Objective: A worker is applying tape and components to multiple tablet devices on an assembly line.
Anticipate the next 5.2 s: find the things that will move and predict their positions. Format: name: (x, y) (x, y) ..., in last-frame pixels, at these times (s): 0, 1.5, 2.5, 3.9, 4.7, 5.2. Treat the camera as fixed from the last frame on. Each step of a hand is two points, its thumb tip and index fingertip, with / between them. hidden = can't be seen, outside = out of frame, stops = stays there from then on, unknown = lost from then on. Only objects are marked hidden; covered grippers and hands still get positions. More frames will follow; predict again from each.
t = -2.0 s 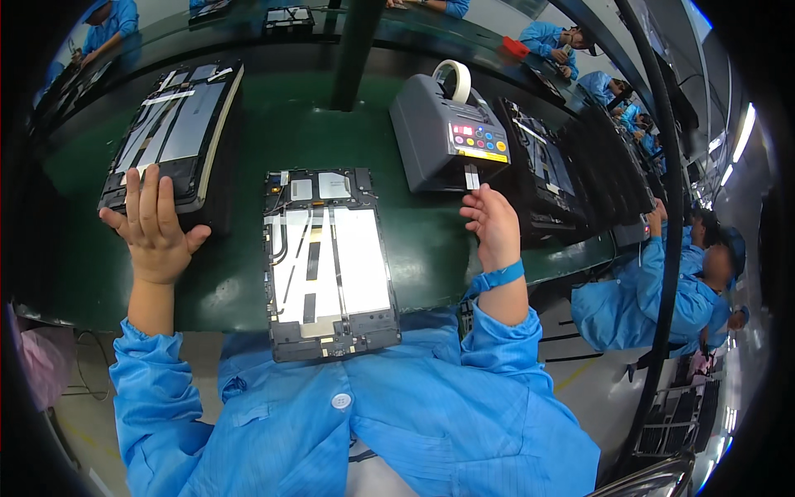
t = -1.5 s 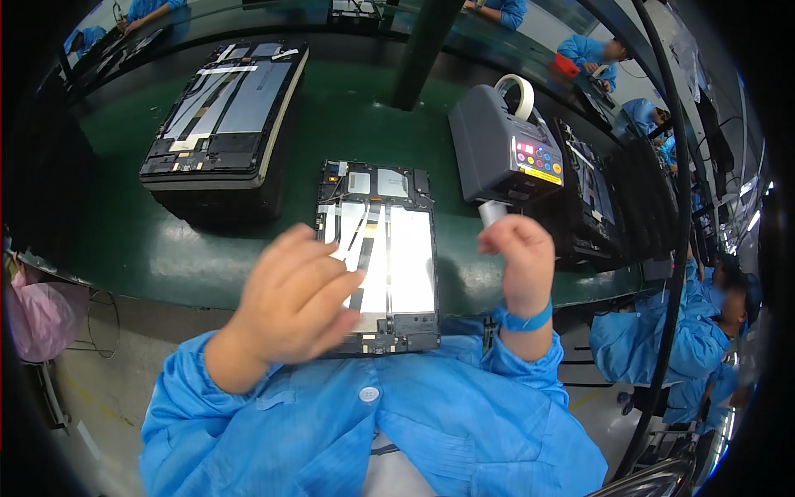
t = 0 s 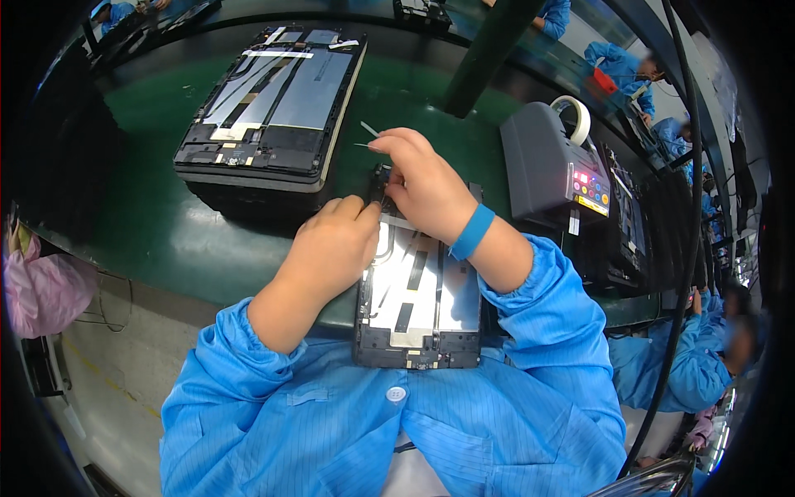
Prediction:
open tablet with silver backplate: (420, 273) (420, 273) (420, 273) (420, 273) (410, 289) (409, 293)
long translucent tape strip: (404, 224) (423, 226) (423, 226) (423, 226) hidden hidden
white tape strip: (364, 145) (392, 201) (399, 184) (417, 191) (417, 191) hidden
white tape strip: (370, 129) (405, 135) (395, 131) (435, 305) (463, 250) (453, 163)
left hand: (372, 229)/(372, 212) (385, 237)/(387, 207) (381, 238)/(387, 204) (439, 318)/(430, 312) (457, 236)/(453, 225) (423, 247)/(434, 229)
right hand: (396, 183)/(377, 147) (399, 195)/(396, 145) (407, 179)/(406, 149) (452, 305)/(459, 285) (446, 311)/(469, 265) (442, 213)/(457, 177)

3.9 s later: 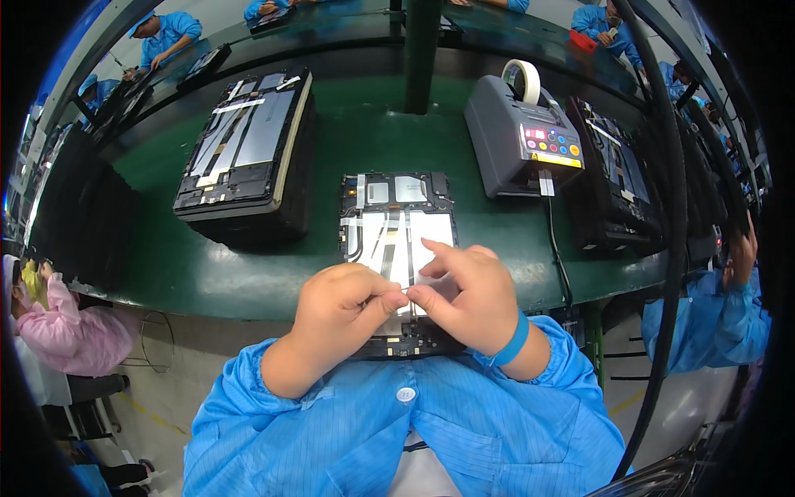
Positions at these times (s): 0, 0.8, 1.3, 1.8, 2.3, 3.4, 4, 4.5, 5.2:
open tablet with silver backplate: (399, 255) (389, 283) (386, 285) (386, 285) (386, 285) (386, 285) (386, 285) (387, 271) (231, 127)
long translucent tape strip: (385, 216) hidden hidden hidden hidden hidden hidden (363, 224) (224, 98)
white tape strip: (361, 190) (361, 190) hidden hidden hidden hidden hidden (313, 192) (202, 90)
white tape strip: (405, 292) (440, 238) (420, 159) (424, 157) (419, 207) (413, 219) (419, 216) (442, 201) (278, 74)
left hand: (403, 302)/(396, 297) (434, 226)/(430, 217) (399, 242)/(405, 224) (396, 238)/(404, 218) (392, 227)/(400, 215) (396, 212)/(401, 209) (372, 260)/(388, 226) (366, 401)/(328, 290) (187, 208)/(186, 126)
right hand: (416, 288)/(422, 269) (430, 299)/(446, 251) (417, 208)/(427, 171) (420, 210)/(424, 173) (425, 205)/(430, 206) (414, 215)/(421, 214) (430, 206)/(449, 206) (458, 301)/(463, 255) (273, 127)/(310, 106)

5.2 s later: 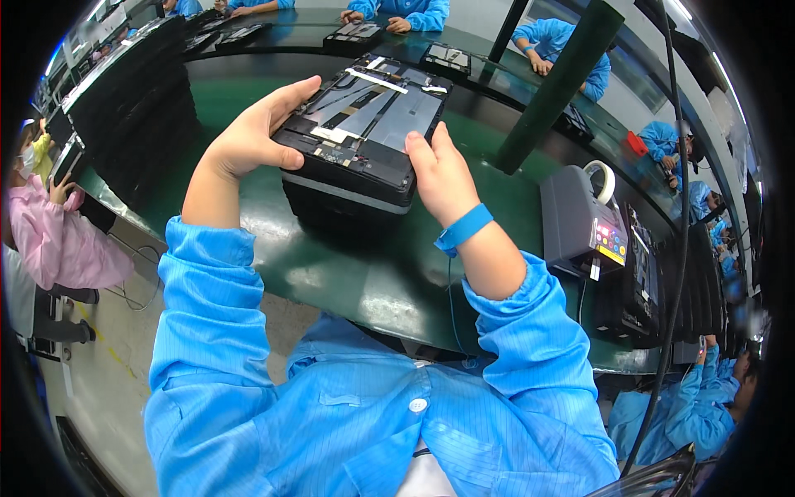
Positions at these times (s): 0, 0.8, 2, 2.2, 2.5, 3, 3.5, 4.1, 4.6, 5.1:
open tablet with silver backplate: (643, 263) (643, 263) (632, 273) (631, 296) (639, 305) (626, 285) (500, 284) (493, 287) (481, 289) (518, 284)
short stack of open tablets: (627, 283) (627, 283) (620, 283) (617, 303) (625, 311) (609, 292) (493, 297) (488, 297) (476, 299) (517, 293)
long translucent tape strip: hidden hidden hidden hidden hidden hidden hidden (602, 268) (592, 271) (586, 289)
left hand: (304, 168)/(319, 85) (356, 233)/(349, 134) (626, 294)/(591, 276) (622, 312)/(589, 286) (633, 319)/(605, 286) (598, 352)/(566, 273) (454, 317)/(439, 280) (446, 181)/(474, 189) (449, 210)/(431, 171) (494, 289)/(514, 243)
right hand: (411, 134)/(433, 127) (596, 303)/(621, 267) (661, 319)/(640, 305) (656, 331)/(637, 320) (657, 343)/(642, 334) (656, 360)/(639, 326) (548, 333)/(534, 319) (581, 220)/(529, 208) (599, 280)/(585, 284) (580, 301)/(576, 301)

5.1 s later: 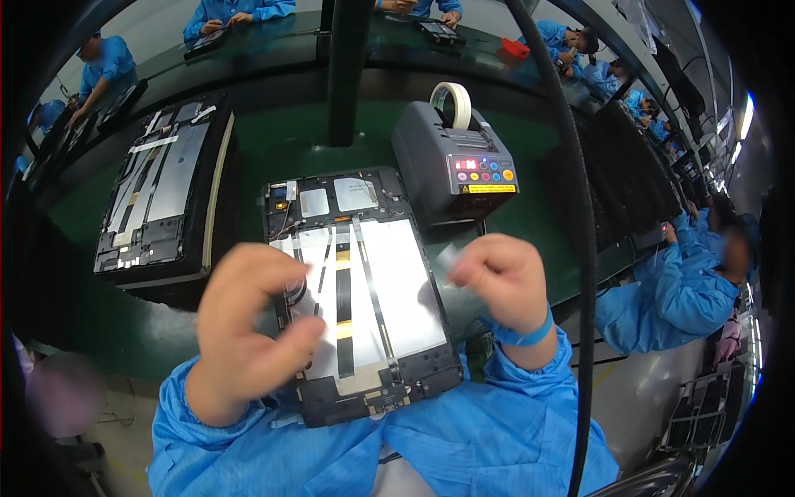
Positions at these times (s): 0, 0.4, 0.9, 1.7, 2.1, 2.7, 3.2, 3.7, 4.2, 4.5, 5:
long translucent tape strip: (450, 258) (360, 313) (289, 242) (323, 240) stops
white tape strip: hidden hidden (244, 187) (270, 195) (287, 226) (298, 205) (297, 200) stops
white tape strip: hidden (395, 267) (258, 181) (271, 172) (274, 146) (300, 179) (300, 157) (289, 178) (283, 187) (320, 219) (408, 293)
left hand: (309, 320)/(298, 264) (349, 335)/(339, 318) (282, 266)/(274, 239) (287, 269)/(285, 229) (288, 273)/(285, 233) (290, 272)/(289, 230) (290, 268)/(288, 229) (287, 267)/(286, 223) (286, 260)/(287, 225) (309, 283)/(303, 231) (389, 297)/(384, 284)
right hand: (453, 271)/(451, 271) (384, 308)/(382, 282) (303, 224)/(282, 191) (302, 200)/(291, 182) (293, 209)/(294, 187) (299, 197)/(310, 203) (308, 198)/(320, 185) (321, 215)/(301, 193) (323, 221)/(304, 209) (358, 260)/(355, 253) (414, 289)/(413, 281)

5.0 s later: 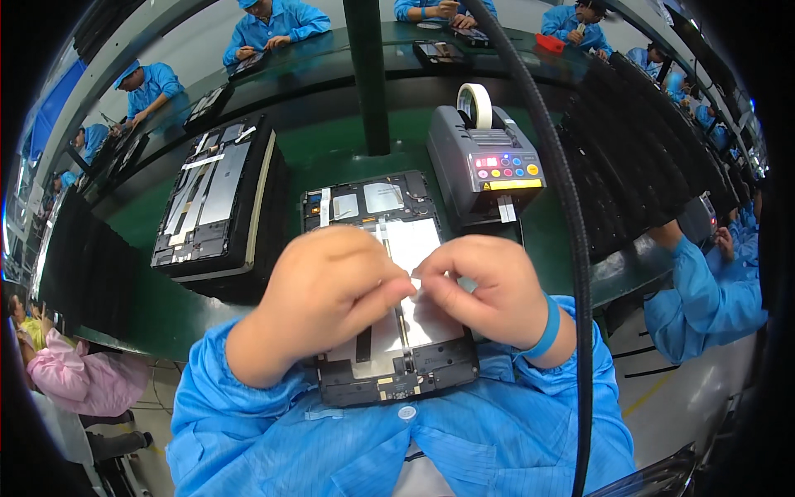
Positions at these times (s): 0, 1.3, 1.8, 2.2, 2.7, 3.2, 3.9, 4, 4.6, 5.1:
open tablet with silver backplate: (388, 276) (388, 276) (388, 276) (388, 276) (388, 276) (388, 276) (388, 276) (380, 289) (186, 173) (199, 183)
long translucent tape strip: (353, 239) (353, 239) (353, 239) (353, 239) (353, 239) (353, 239) (353, 239) (349, 238) (182, 127) (197, 147)
white tape strip: (325, 206) (325, 206) (325, 206) (325, 206) (325, 206) (325, 206) (325, 206) (320, 211) (179, 108) (196, 132)
white tape strip: (415, 283) (410, 209) (419, 189) (416, 207) (409, 209) (416, 206) (411, 205) (411, 206) (233, 93) (242, 119)
left hand: (401, 287)/(395, 275) (386, 217)/(402, 204) (398, 209)/(400, 203) (401, 205)/(402, 198) (400, 205)/(409, 202) (380, 217)/(407, 216) (351, 410)/(299, 287) (370, 435)/(309, 303) (165, 257)/(137, 177) (171, 249)/(158, 188)
right hand: (427, 281)/(427, 274) (415, 199)/(418, 198) (424, 182)/(431, 188) (421, 200)/(430, 199) (410, 203)/(414, 199) (428, 200)/(438, 203) (475, 295)/(469, 244) (479, 336)/(465, 262) (220, 265)/(234, 129) (217, 255)/(237, 155)

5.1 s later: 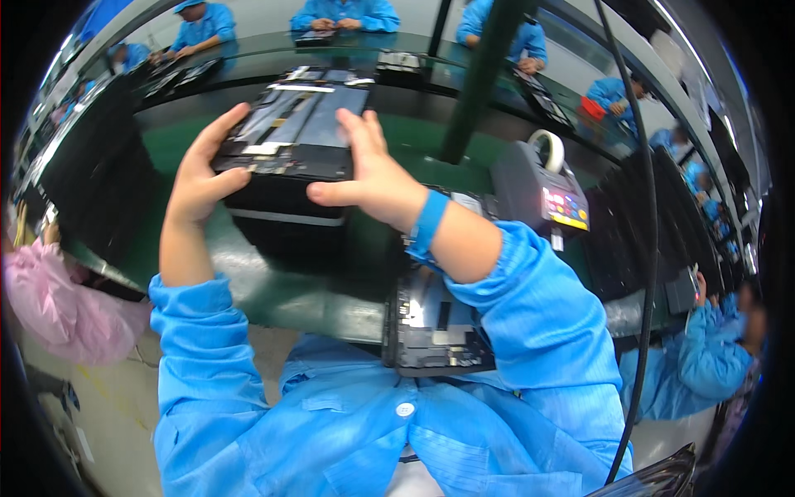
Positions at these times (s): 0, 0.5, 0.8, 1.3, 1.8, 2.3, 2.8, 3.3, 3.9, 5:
long translucent tape strip: hidden (556, 240) (552, 235) (457, 308) (438, 227) stops
white tape strip: hidden hidden hidden hidden hidden (388, 179) (417, 175) (420, 222) (425, 209) (424, 201)
white tape strip: hidden hidden hidden hidden (473, 208) (397, 173) (426, 163) (421, 158) (427, 187) (444, 180)
left hand: (247, 175)/(245, 109) (347, 296)/(353, 276) (407, 309)/(419, 296) (451, 319)/(449, 303) (413, 255)/(412, 214) (402, 254)/(405, 225) (405, 249)/(412, 216) (407, 252)/(411, 222) (407, 254)/(415, 221) (404, 252)/(414, 216)
right hand: (307, 199)/(347, 112) (575, 251)/(572, 246) (553, 235)/(541, 244) (465, 318)/(459, 308) (463, 231)/(465, 221) (416, 201)/(405, 179) (433, 206)/(432, 184) (424, 204)/(424, 186) (428, 203)/(436, 207) (443, 218)/(433, 192)

